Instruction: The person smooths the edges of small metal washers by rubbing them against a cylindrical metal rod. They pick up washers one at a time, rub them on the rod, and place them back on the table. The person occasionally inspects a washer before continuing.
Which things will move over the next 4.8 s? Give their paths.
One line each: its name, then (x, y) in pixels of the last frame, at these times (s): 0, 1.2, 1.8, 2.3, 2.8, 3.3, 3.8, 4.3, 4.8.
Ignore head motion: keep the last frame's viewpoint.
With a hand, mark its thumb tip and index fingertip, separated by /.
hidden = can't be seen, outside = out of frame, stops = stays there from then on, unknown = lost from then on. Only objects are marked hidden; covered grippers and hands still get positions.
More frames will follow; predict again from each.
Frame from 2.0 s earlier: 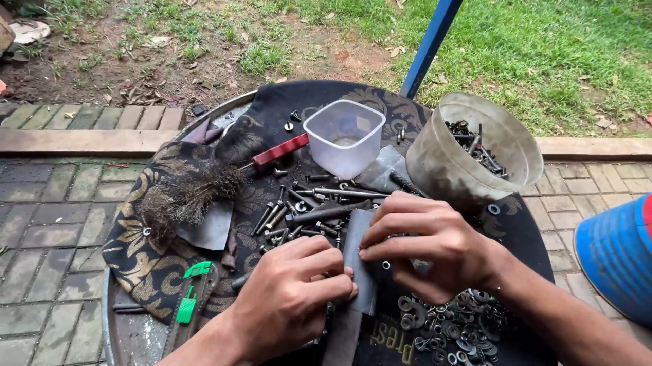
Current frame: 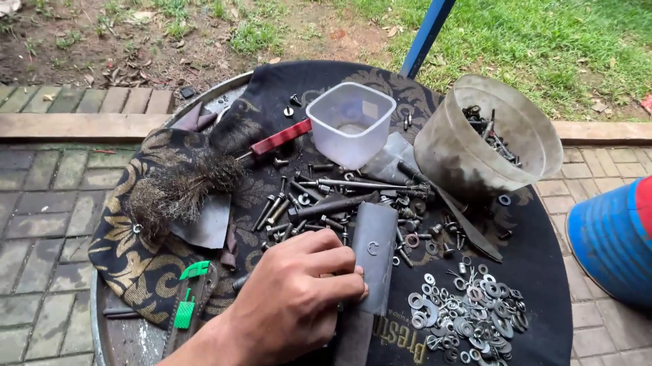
small split lock washer: (373, 248) hidden hidden hidden hidden hidden (382, 214) (377, 238) (375, 234)
left hand: (356, 274)/(352, 296) (351, 277)/(353, 295) (343, 276)/(352, 296) (344, 280)/(352, 295) (360, 281)/(349, 294) (342, 280)/(356, 294) (347, 277)/(354, 294) (362, 279)/(347, 292) (359, 278)/(352, 293)

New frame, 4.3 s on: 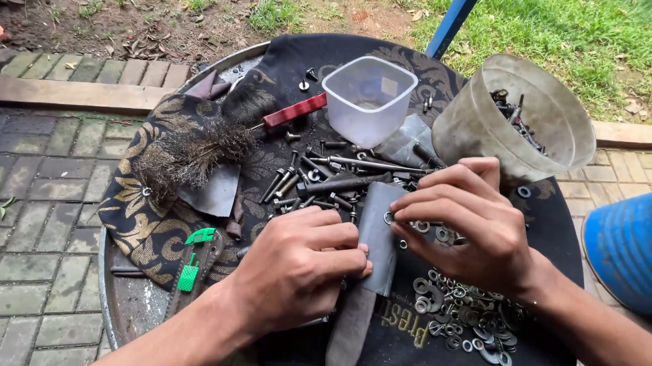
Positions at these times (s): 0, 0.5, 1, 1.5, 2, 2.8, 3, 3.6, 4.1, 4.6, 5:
small split lock washer: (389, 218) (387, 214) (385, 210) hidden hidden hidden hidden (441, 220) (438, 261) stops
left hand: (370, 258)/(353, 270) (367, 256)/(358, 272) (367, 251)/(359, 272) (360, 254)/(361, 271) (352, 256)/(358, 272) (361, 255)/(358, 274) (357, 253)/(357, 273) (368, 260)/(356, 271) (366, 261)/(358, 271) (372, 261)/(355, 271) (361, 252)/(355, 271)
right hand: (390, 223)/(398, 216) (390, 231)/(400, 218) (415, 215)/(406, 211) (405, 238)/(385, 209) (396, 276)/(389, 212) (399, 243)/(387, 212) (415, 233)/(407, 224) (448, 218)/(443, 220) (447, 284)/(429, 272) (440, 248)/(440, 245) (395, 228)/(391, 226)

